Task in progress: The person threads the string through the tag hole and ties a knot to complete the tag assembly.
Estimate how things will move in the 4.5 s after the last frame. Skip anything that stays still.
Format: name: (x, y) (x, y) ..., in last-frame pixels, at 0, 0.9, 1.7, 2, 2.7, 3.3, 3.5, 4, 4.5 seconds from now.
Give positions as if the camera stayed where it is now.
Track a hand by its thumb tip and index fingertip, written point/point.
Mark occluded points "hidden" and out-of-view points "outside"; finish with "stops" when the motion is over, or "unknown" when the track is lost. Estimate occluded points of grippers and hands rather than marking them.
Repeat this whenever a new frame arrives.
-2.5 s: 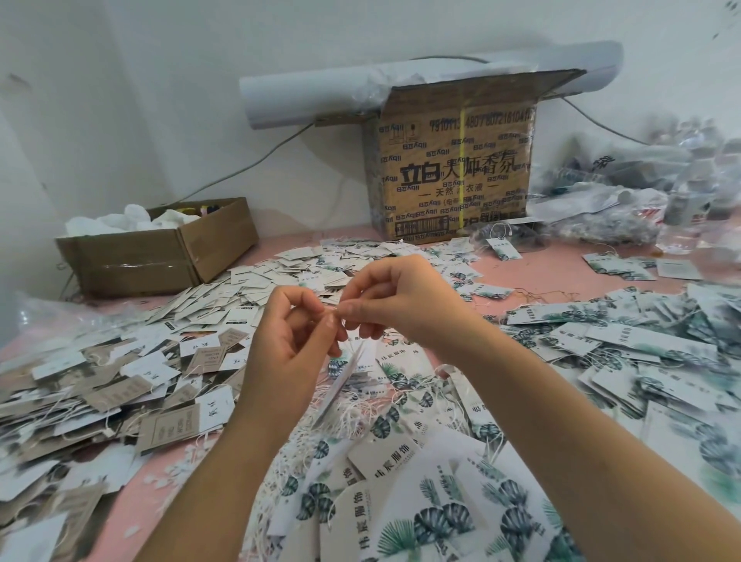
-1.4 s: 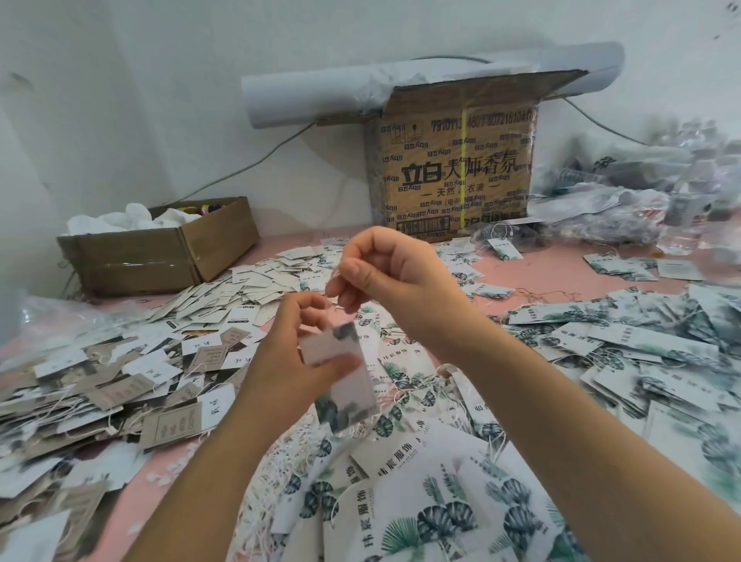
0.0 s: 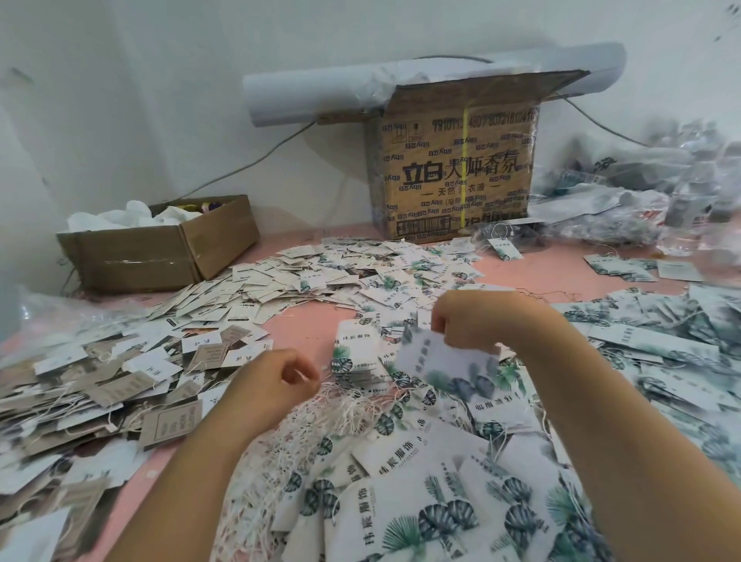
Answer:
leaf-print tag with string: (446, 365) (440, 414) stops
white tag string: hidden (324, 382) (340, 360) (346, 343) (372, 304) hidden hidden hidden hidden
white leaf-print card tag: (357, 348) (357, 348) (357, 348) (357, 348) (357, 348) (357, 348) (356, 348) (357, 346) (331, 340)
left hand: (321, 381)/(322, 378) (330, 359)/(334, 364) (341, 348)/(341, 355) (355, 341)/(351, 344) (348, 349)/(355, 350) (337, 374)/(334, 345) (337, 378)/(334, 344) (338, 379)/(336, 346) (313, 337)/(332, 327)
right hand: (453, 326)/(440, 337) (378, 355)/(367, 341) (361, 326)/(364, 348) (340, 336)/(349, 364) (377, 268)/(372, 287) (357, 374)/(356, 328) (356, 374)/(362, 348) (366, 363)/(366, 349) (336, 348)/(329, 336)

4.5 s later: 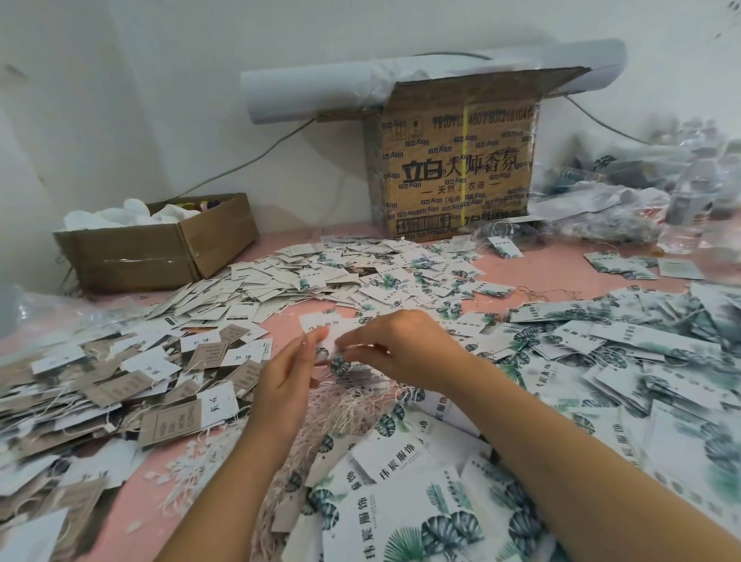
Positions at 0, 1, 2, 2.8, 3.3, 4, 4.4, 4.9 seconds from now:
white tag string: hidden hidden hidden hidden hidden (408, 343) (388, 330) (347, 374)
white leaf-print card tag: (333, 340) (323, 343) (327, 351) (323, 357) (321, 359) (324, 364) (328, 368) (305, 356)
thin printed overlay tag: hidden (397, 355) (397, 355) (397, 355) (400, 354) (406, 336) (374, 321) (364, 336)
left hand: (313, 336)/(332, 326) (317, 363)/(321, 344) (325, 368)/(324, 343) (321, 363)/(320, 340) (320, 364)/(321, 341) (325, 367)/(327, 346) (317, 339)/(330, 346) (328, 339)/(331, 345)
right hand: (337, 347)/(329, 335) (401, 365)/(421, 363) (397, 367)/(419, 359) (401, 363)/(420, 355) (410, 363)/(428, 359) (435, 340)/(425, 341) (392, 309)/(402, 326) (328, 351)/(328, 348)

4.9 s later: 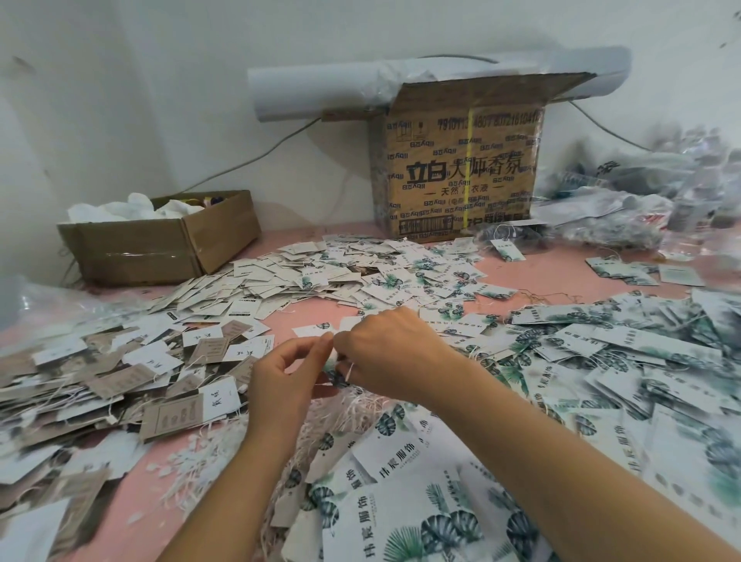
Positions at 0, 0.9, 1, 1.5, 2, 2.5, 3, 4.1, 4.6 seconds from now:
white tag string: (350, 371) (377, 351) (380, 341) hidden hidden hidden hidden (342, 309) (336, 329)
white leaf-print card tag: (322, 345) (324, 357) (327, 357) (343, 360) (350, 362) (355, 359) (357, 356) (357, 358) (338, 363)
thin printed overlay tag: (367, 334) (346, 362) (349, 361) (357, 359) (364, 355) (365, 357) (360, 356) (357, 358) (340, 363)
left hand: (332, 335)/(334, 342) (323, 353)/(345, 344) (330, 348)/(349, 345) (344, 345)/(337, 305) (350, 350)/(344, 315) (359, 350)/(337, 304) (338, 336)/(336, 307) (337, 329)/(351, 315) (328, 332)/(328, 314)
right hand: (332, 348)/(332, 345) (355, 379)/(362, 369) (360, 368)/(369, 362) (364, 344)/(376, 354) (370, 308)/(366, 315) (354, 305)/(354, 309) (349, 304)/(351, 305) (337, 308)/(341, 311) (330, 323)/(343, 328)

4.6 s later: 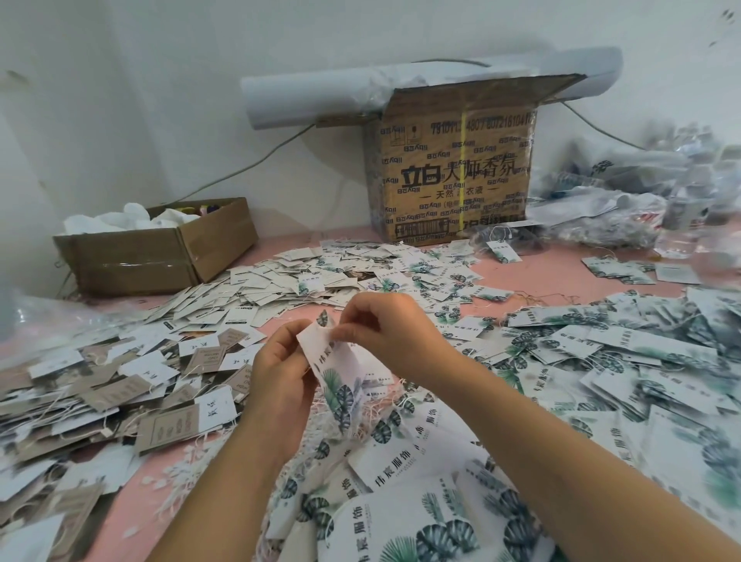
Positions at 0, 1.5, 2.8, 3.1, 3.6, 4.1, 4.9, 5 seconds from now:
white tag string: (330, 336) (346, 330) (356, 356) (355, 357) (343, 327) (359, 310) (401, 329) (417, 368)
white leaf-print card tag: (332, 371) (331, 382) (353, 375) (345, 383) (337, 371) (321, 353) (430, 365) (455, 392)
thin printed overlay tag: (335, 371) (331, 382) (353, 375) (345, 383) (337, 371) (321, 353) (430, 365) (455, 392)
left hand: (322, 339)/(321, 322) (343, 345)/(342, 330) (354, 355)/(359, 353) (352, 352)/(343, 353) (371, 374)/(337, 326) (333, 334)/(309, 307) (323, 358)/(333, 322) (327, 365)/(346, 347)
right hand: (324, 331)/(337, 335) (351, 323)/(347, 316) (345, 348)/(354, 348) (348, 349)/(352, 353) (346, 306)/(348, 316) (367, 301)/(354, 298) (409, 329)/(402, 344) (427, 359)/(420, 374)

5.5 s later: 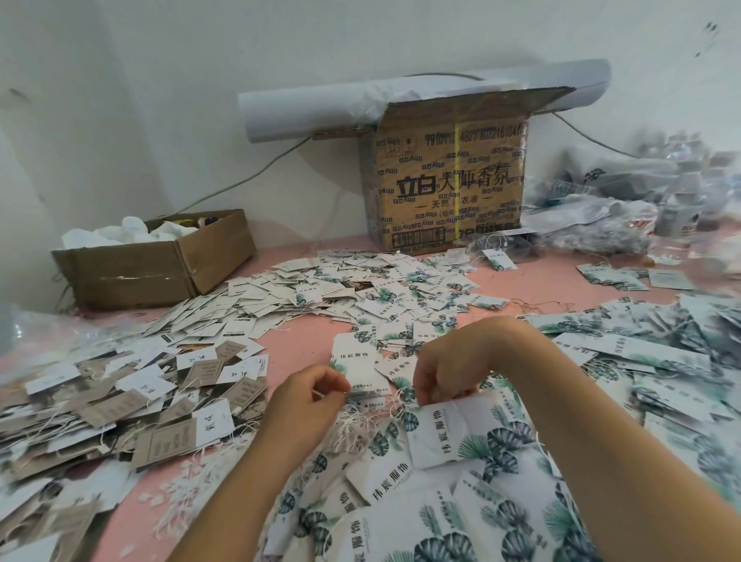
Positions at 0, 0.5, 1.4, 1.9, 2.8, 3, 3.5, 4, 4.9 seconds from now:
white tag string: (446, 411) (466, 445) (466, 445) (466, 445) (466, 445) (466, 445) hidden hidden hidden
white leaf-print card tag: (463, 431) (460, 465) stops
thin printed overlay tag: (463, 431) (460, 465) stops
white tag string: hidden hidden (353, 420) (350, 377) (386, 291) (424, 274) hidden hidden hidden
white leaf-print card tag: (355, 360) (355, 360) (355, 360) (355, 360) (355, 360) (355, 360) (355, 360) (348, 353) (313, 371)
left hand: (344, 389)/(354, 386) (342, 393)/(353, 391) (357, 410)/(356, 414) (355, 358)/(354, 367) (341, 362)/(351, 375) (339, 369)/(347, 383) (339, 384)/(336, 355) (338, 385)/(332, 356) (293, 358)/(311, 376)
right hand: (435, 393)/(427, 411) (437, 406)/(431, 409) (404, 392)/(425, 393) (346, 379)/(353, 384) (399, 262)/(397, 272) (429, 256)/(433, 268) (352, 377)/(397, 386) (363, 357)/(388, 375) (392, 378)/(419, 368)

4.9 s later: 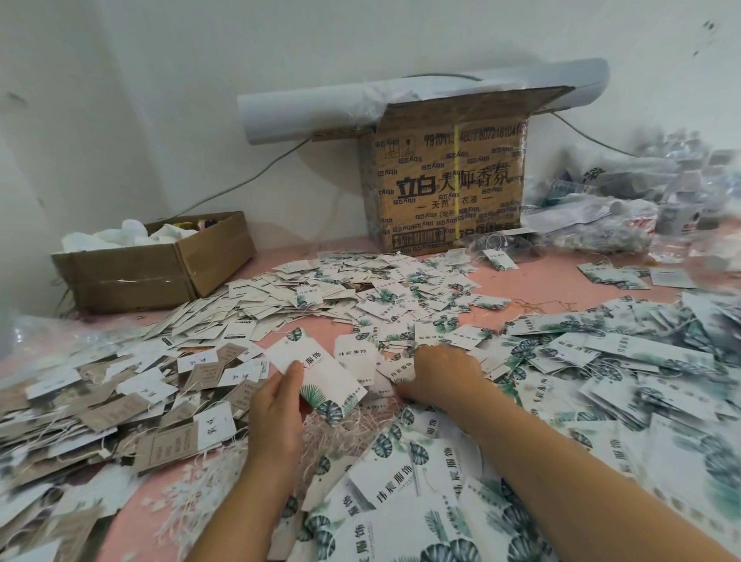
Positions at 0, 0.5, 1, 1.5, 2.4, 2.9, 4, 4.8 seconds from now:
white tag string: hidden hidden hidden hidden (347, 329) (342, 342) (346, 336) (370, 358)
white leaf-print card tag: (316, 373) (325, 374) (332, 377) (329, 378) (345, 385) (345, 388) (351, 391) (326, 389)
thin printed overlay tag: (396, 370) (398, 368) (400, 359) (343, 347) (354, 377) (355, 380) (359, 382) (337, 381)
left hand: (295, 361)/(313, 378) (298, 361)/(316, 389) (304, 362)/(313, 399) (304, 356)/(322, 385) (335, 353)/(335, 371) (340, 348)/(346, 354) (345, 348)/(351, 353) (313, 341)/(320, 332)
right hand: (394, 379)/(421, 369) (399, 375)/(423, 372) (390, 367)/(428, 371) (336, 359)/(363, 338) (345, 329)/(343, 330) (342, 332)/(342, 341) (350, 330)/(345, 338) (365, 331)/(370, 350)

